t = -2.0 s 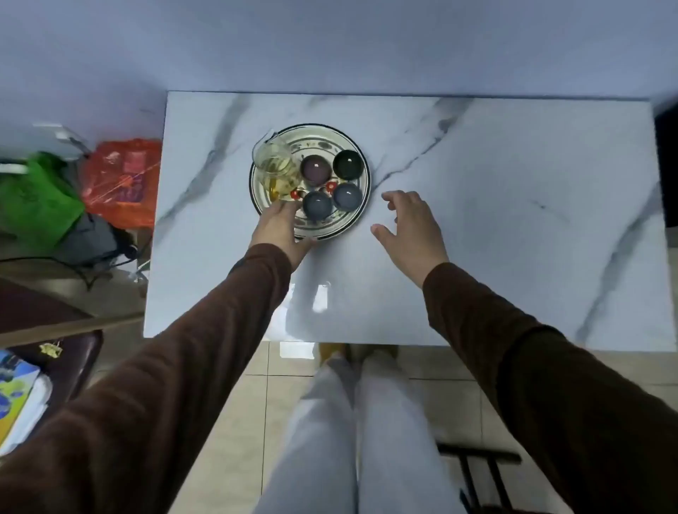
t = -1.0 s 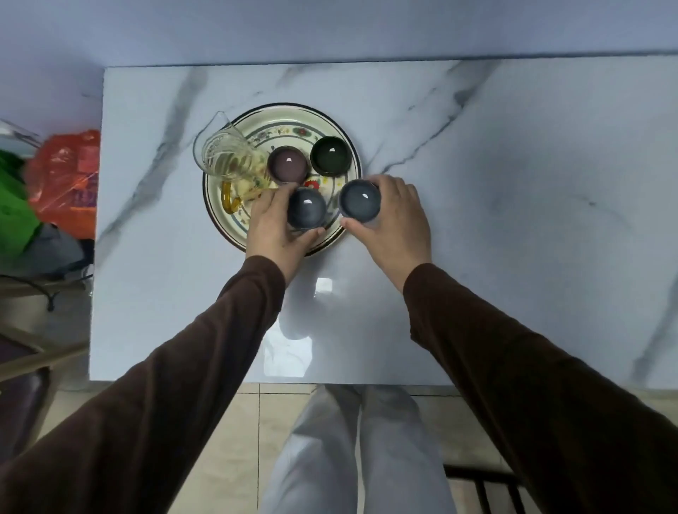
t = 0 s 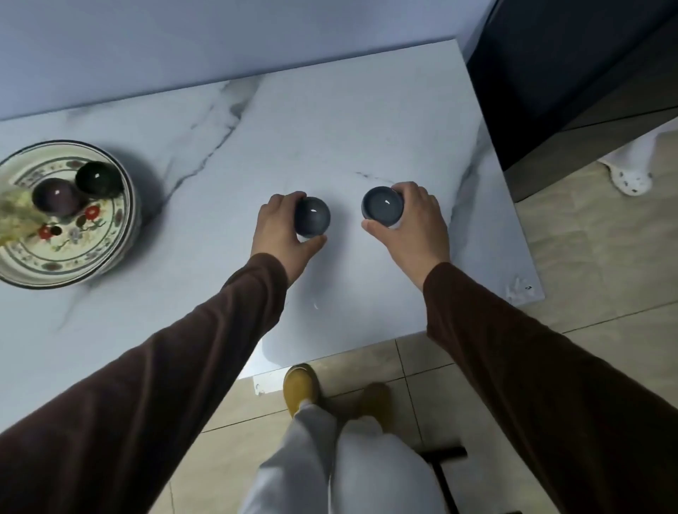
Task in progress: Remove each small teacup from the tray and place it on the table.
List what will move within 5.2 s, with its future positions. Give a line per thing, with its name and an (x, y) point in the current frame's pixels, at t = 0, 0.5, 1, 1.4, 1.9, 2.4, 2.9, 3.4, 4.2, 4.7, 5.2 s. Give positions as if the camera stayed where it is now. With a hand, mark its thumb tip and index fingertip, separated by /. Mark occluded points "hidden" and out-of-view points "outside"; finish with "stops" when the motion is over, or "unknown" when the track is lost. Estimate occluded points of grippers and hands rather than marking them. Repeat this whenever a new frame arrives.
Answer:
dark gray teacup: (311, 216) (342, 187) (353, 178) stops
blue-gray teacup: (382, 206) (406, 173) (401, 163) stops
mauve teacup: (56, 197) (56, 197) (56, 197) (56, 197) (56, 197) (56, 197) (56, 197) (62, 197) (68, 197) (193, 216) (326, 242)
dark green teacup: (99, 179) (99, 179) (99, 179) (99, 179) (99, 179) (99, 179) (99, 179) (98, 179) (128, 179) (253, 213) (388, 236)
left hand: (323, 236)/(305, 200) (350, 204)/(335, 172) (358, 191)/(347, 164) (354, 197)/(338, 155) (243, 236)/(226, 200) (108, 250)/(71, 219) (80, 207)/(31, 214) (73, 192)/(44, 212) (83, 193)/(49, 207) (206, 234)/(172, 209) (337, 262)/(312, 234)
right hand: (362, 222)/(391, 195) (395, 187)/(413, 164) (393, 177)/(409, 152) (392, 172)/(411, 139) (300, 204)/(301, 176) (168, 227)/(176, 201) (94, 196)/(103, 156) (100, 201)/(87, 158) (113, 199)/(129, 162) (232, 230)/(260, 194) (371, 250)/(395, 218)

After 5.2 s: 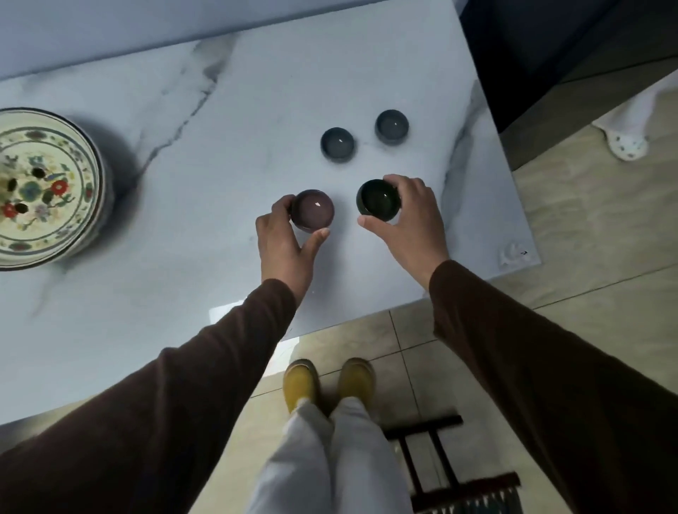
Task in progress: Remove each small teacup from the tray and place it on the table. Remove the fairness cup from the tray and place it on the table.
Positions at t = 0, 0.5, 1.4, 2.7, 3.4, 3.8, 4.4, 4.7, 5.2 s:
mauve teacup: (312, 210) (354, 198) stops
dark green teacup: (378, 200) (412, 178) (403, 176) stops
glass fairness cup with yellow handle: outside outside outside outside outside outside (165, 231) (298, 265) (386, 209)
left hand: (325, 230)/(297, 201) (368, 217)/(341, 188) (365, 218)/(337, 181) (4, 288)/outside outside outside (93, 264)/(96, 227) (222, 307)/(221, 268) (317, 239)/(312, 204)
right hand: (360, 216)/(386, 182) (399, 195)/(418, 162) (397, 198)/(407, 158) (50, 228)/(57, 212) outside outside (155, 278)/(143, 296) (303, 315)/(302, 333) (406, 238)/(400, 262)

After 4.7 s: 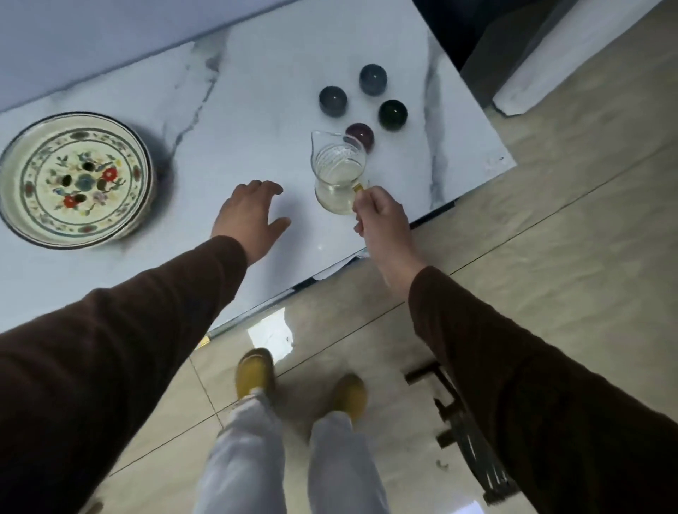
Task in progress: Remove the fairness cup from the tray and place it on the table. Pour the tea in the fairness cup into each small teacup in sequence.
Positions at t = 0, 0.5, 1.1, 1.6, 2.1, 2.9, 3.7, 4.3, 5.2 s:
glass fairness cup with yellow handle: (339, 173) (402, 107) (416, 55) (388, 38) (392, 44) (385, 69) (376, 64) (371, 66) (369, 66)
left hand: (286, 219)/(277, 192) (345, 158)/(334, 135) (357, 124)/(338, 103) (334, 123)/(311, 97) (342, 111)/(313, 91) (345, 111)/(322, 83) (343, 112)/(325, 92) stops
right hand: (360, 191)/(359, 213) (418, 129)/(418, 147) (431, 73)/(437, 89) (401, 34)/(416, 50) (406, 21)/(410, 42) (384, 44)/(392, 51) (367, 45)/(378, 44) (361, 51)/(373, 47) (359, 49)/(371, 45)

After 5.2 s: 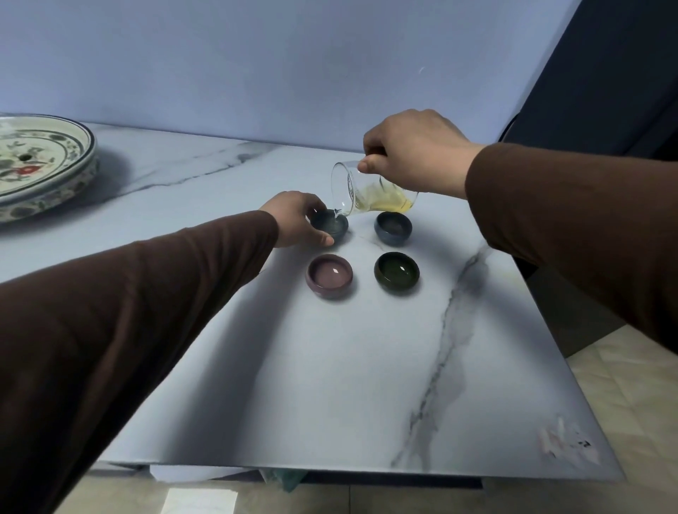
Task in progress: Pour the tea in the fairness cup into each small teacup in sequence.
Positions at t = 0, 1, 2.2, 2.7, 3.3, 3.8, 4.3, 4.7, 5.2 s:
glass fairness cup with yellow handle: (373, 189) (391, 202) (374, 235) (375, 231) (385, 227) (439, 207) (460, 187) (448, 189) (438, 180)
left hand: (331, 240)/(324, 212) (327, 253)/(321, 226) (331, 296)/(329, 259) (331, 297)/(329, 257) (332, 296)/(328, 257) (355, 245)/(344, 201) (399, 238)/(388, 200) (397, 239)/(389, 212) (399, 240)/(389, 212)
right hand: (359, 157)/(378, 160) (407, 156)/(414, 184) (360, 200)/(387, 202) (361, 195)/(389, 197) (375, 191)/(400, 196) (460, 159)/(465, 186) (459, 153)/(472, 166) (441, 159)/(461, 165) (431, 152)/(448, 154)

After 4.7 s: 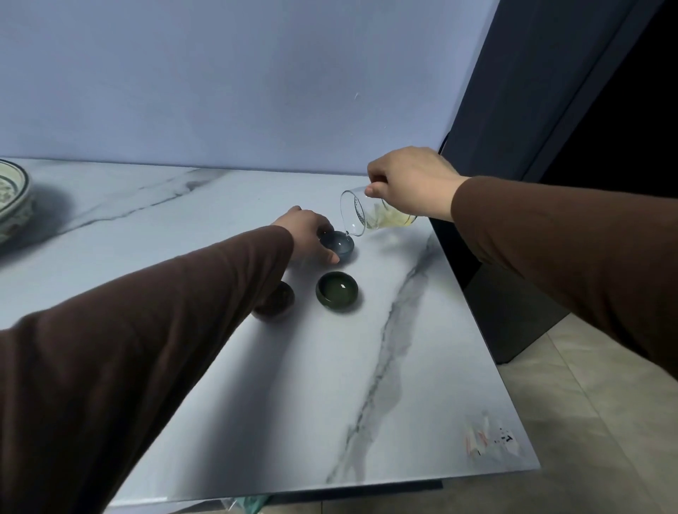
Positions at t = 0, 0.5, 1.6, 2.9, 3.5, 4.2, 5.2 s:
glass fairness cup with yellow handle: (376, 211) (364, 204) (391, 224) (349, 265) stops
left hand: (338, 259)/(332, 232) (340, 259)/(333, 232) (327, 249)/(320, 218) (341, 307)/(327, 281) stops
right hand: (366, 184)/(385, 188) (355, 179)/(370, 180) (399, 188)/(406, 210) (347, 242)/(362, 239) (350, 245)/(351, 246) (348, 251)/(354, 250) (355, 249)/(361, 247)

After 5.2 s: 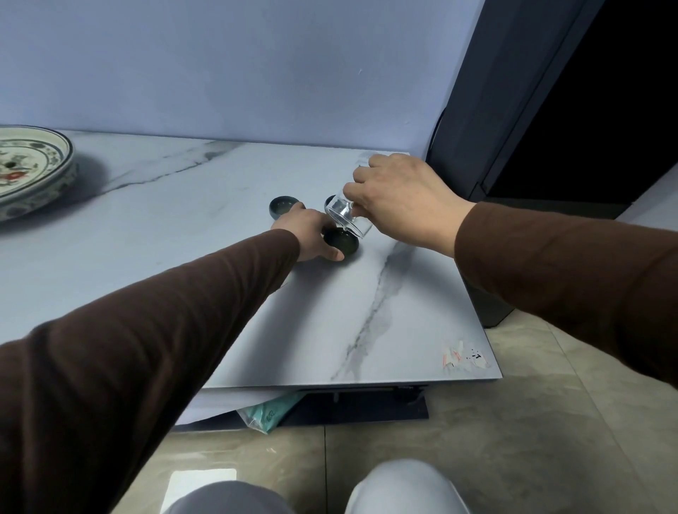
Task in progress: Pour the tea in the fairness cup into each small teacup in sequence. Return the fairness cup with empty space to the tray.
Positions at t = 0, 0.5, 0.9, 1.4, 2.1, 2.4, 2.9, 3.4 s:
glass fairness cup with yellow handle: (351, 212) (377, 201) (323, 200) (268, 168) outside outside outside outside
left hand: (344, 255)/(334, 234) (343, 248)/(331, 214) (278, 230)/(275, 205) (225, 217)/(224, 199) outside outside outside outside
right hand: (356, 198)/(360, 198) (391, 170)/(398, 192) (351, 175)/(358, 192) (291, 146)/(304, 163) outside outside outside outside

